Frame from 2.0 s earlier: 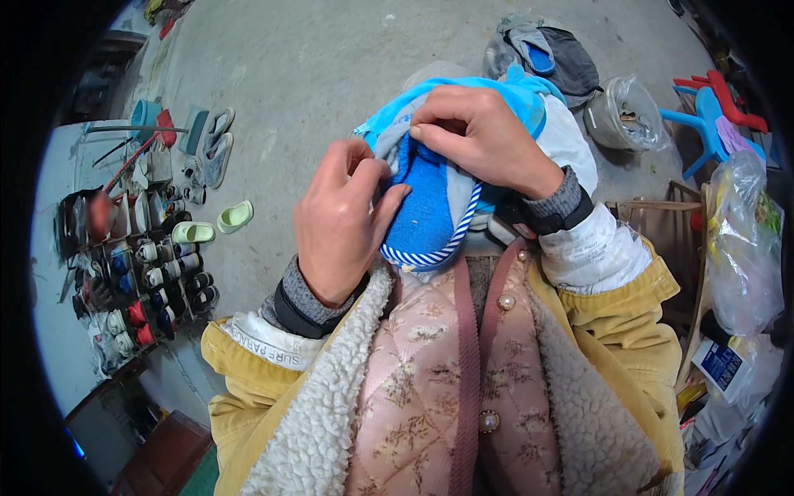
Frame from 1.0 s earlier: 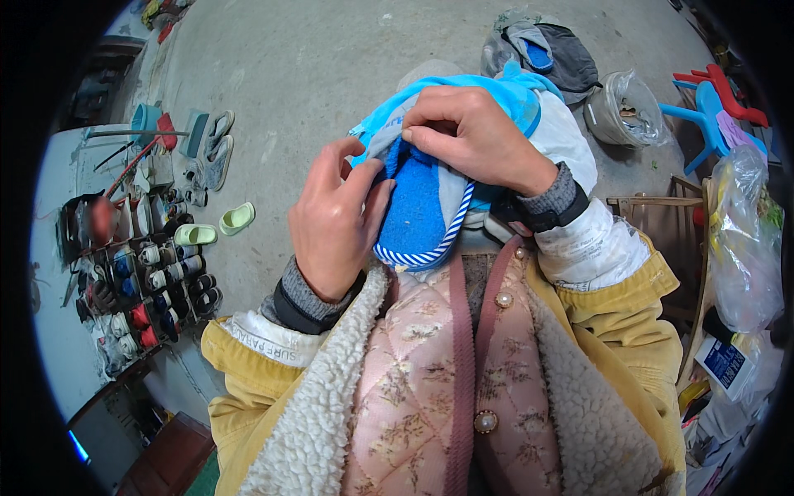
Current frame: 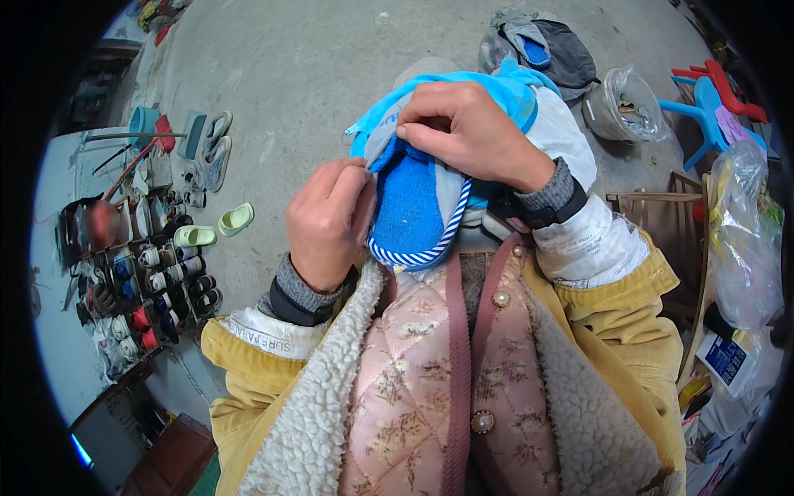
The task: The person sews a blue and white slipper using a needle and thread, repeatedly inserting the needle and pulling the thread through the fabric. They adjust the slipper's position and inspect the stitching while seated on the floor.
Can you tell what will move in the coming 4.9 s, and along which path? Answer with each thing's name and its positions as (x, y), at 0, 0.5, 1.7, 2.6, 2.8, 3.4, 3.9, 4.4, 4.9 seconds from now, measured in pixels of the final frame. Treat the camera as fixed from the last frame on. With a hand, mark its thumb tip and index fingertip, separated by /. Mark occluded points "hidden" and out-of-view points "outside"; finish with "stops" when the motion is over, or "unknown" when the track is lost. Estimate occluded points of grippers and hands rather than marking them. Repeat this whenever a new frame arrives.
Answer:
blue and gray slipper with striped trim: (413, 185) (410, 186) (410, 185) (415, 184) (429, 183) (442, 187) stops
sewing needle with thread: hidden hidden hidden hidden hidden hidden (458, 167) (437, 158) (442, 156)
left hand: (369, 182)/(362, 179) (360, 174)/(352, 156) (382, 170)/(373, 154) (382, 155)/(381, 149) (397, 158)/(400, 159) (411, 154)/(416, 157) stops
right hand: (404, 132)/(402, 126) (403, 135)/(399, 128) (401, 136)/(398, 129) (406, 128)/(405, 123) (421, 126)/(423, 122) (498, 154)/(476, 86) (492, 172)/(480, 157) (463, 165)/(461, 155) (462, 162)/(459, 154)

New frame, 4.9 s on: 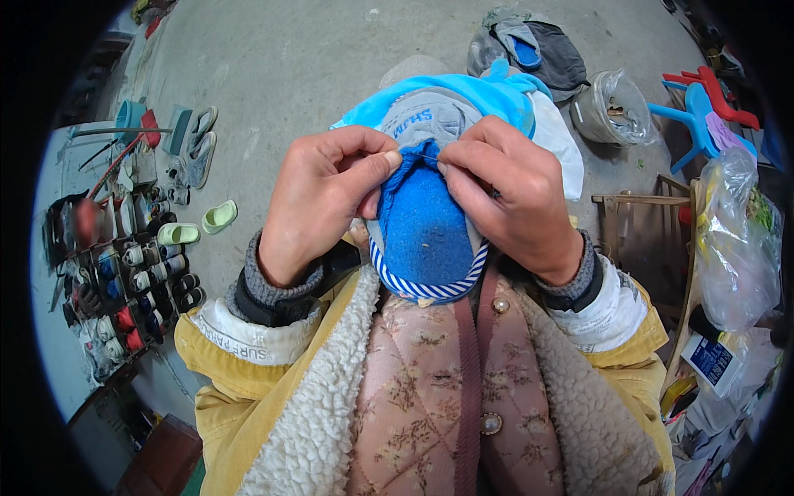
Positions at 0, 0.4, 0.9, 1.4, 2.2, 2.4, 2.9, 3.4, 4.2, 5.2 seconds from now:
sewing needle with thread: (431, 160) (429, 158) (430, 159) (430, 157) (431, 155) (431, 150) (427, 149) (424, 147) (423, 143) (409, 157)

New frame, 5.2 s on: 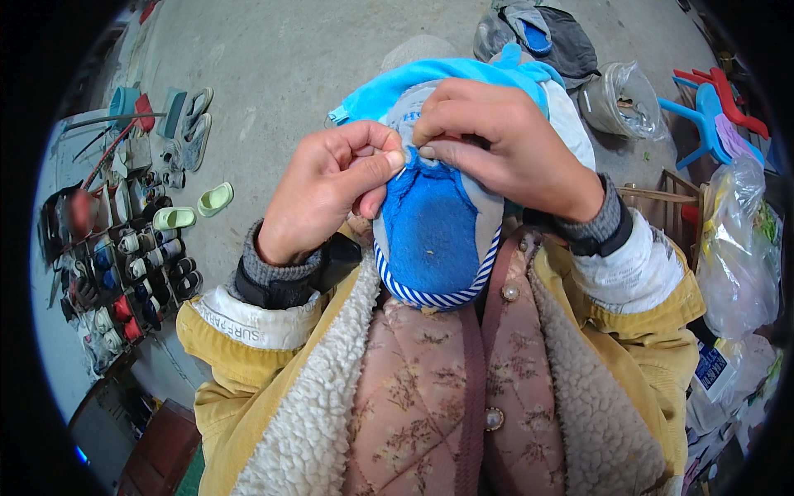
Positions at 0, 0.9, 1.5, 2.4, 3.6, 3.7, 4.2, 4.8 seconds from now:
sewing needle with thread: (417, 150) (425, 219) (428, 224) (412, 196) (420, 163) (420, 164) (418, 157) (412, 149)
left hand: (402, 156)/(404, 162) (389, 154)/(393, 157) (379, 168)/(385, 166) (377, 158)/(387, 163) (394, 187)/(392, 169) (395, 187)/(393, 170) (392, 182)/(389, 167) (387, 179)/(390, 169)
right hand: (433, 150)/(426, 137) (451, 274)/(445, 253) (455, 246)/(458, 249) (450, 192)/(445, 182) (448, 170)/(442, 162) (447, 169)/(441, 161) (447, 162)/(433, 151) (443, 146)/(423, 138)

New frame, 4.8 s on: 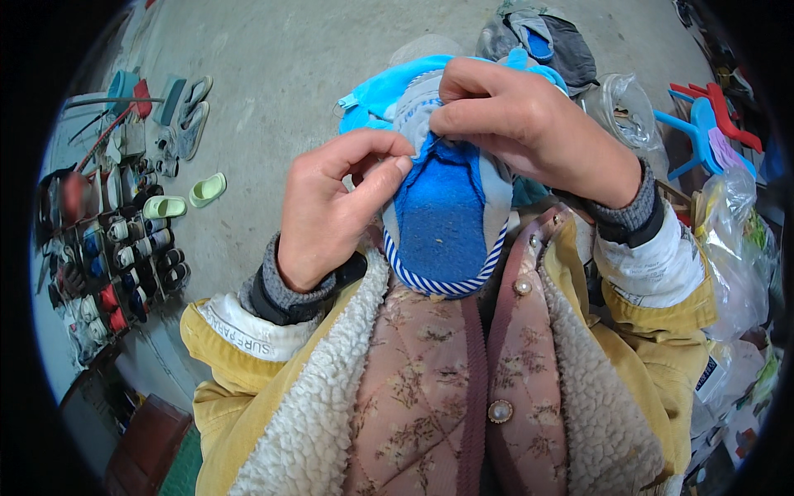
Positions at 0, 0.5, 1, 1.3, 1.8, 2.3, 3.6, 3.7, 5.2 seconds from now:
sewing needle with thread: (432, 136) (426, 146) (424, 159) (416, 180) (415, 169) (413, 155) (445, 191) (443, 187) (414, 166)
left hand: (403, 165)/(405, 156) (408, 161)/(414, 163) (413, 165)/(417, 161) (413, 163)/(417, 158) (412, 159)/(418, 150) (412, 156)/(417, 151) (391, 192)/(385, 183) (389, 192)/(385, 185) (382, 182)/(383, 171)
right hand: (461, 136)/(445, 126) (454, 148)/(440, 136) (439, 162)/(427, 152) (439, 169)/(439, 153) (427, 194)/(426, 179) (428, 189)/(425, 175) (460, 193)/(460, 185) (458, 193)/(455, 185) (443, 173)/(452, 174)

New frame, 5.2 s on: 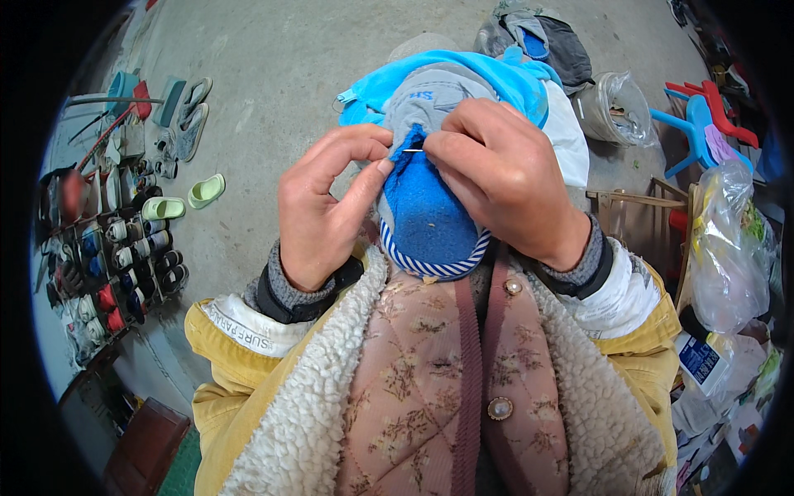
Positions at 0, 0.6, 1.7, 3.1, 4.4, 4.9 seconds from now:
sewing needle with thread: (413, 150) (411, 150) hidden (438, 170) (424, 154) (409, 150)
left hand: (381, 167)/(382, 157) (381, 162)/(383, 152) (407, 158)/(411, 155) (398, 182)/(390, 172) (394, 176)/(394, 168) (385, 174)/(382, 164)
right hand: (441, 157)/(450, 157) (435, 143)/(418, 132) (428, 164)/(416, 148) (459, 182)/(459, 175) (450, 157)/(434, 147) (425, 147)/(410, 139)

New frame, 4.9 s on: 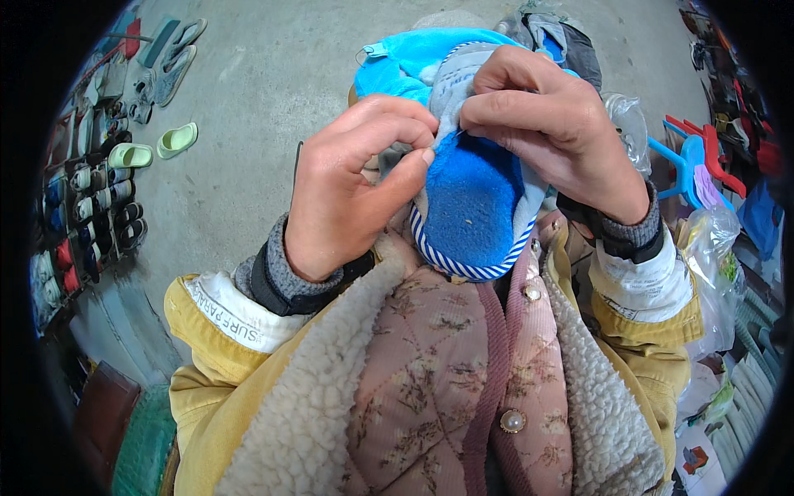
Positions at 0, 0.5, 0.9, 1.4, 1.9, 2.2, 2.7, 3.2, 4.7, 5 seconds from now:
sewing needle with thread: (462, 131) (450, 138) (417, 145) (433, 150) (489, 171) (494, 153) (488, 148) hidden hidden hidden
left hand: (420, 152)/(422, 139) (423, 158)/(422, 148) (413, 145)/(415, 140) (424, 155)/(423, 148) (425, 156)/(427, 151) (416, 166)/(413, 158) (444, 182)/(423, 160) (424, 174)/(424, 160) stops
right hand: (479, 133)/(468, 120) (469, 141)/(455, 128) (453, 126)/(440, 113) (461, 192)/(442, 168) (507, 180)/(525, 153) (508, 156)/(518, 132) (504, 152)/(515, 130) (498, 161)/(487, 143) (485, 145)/(455, 132) (469, 136)/(448, 127)

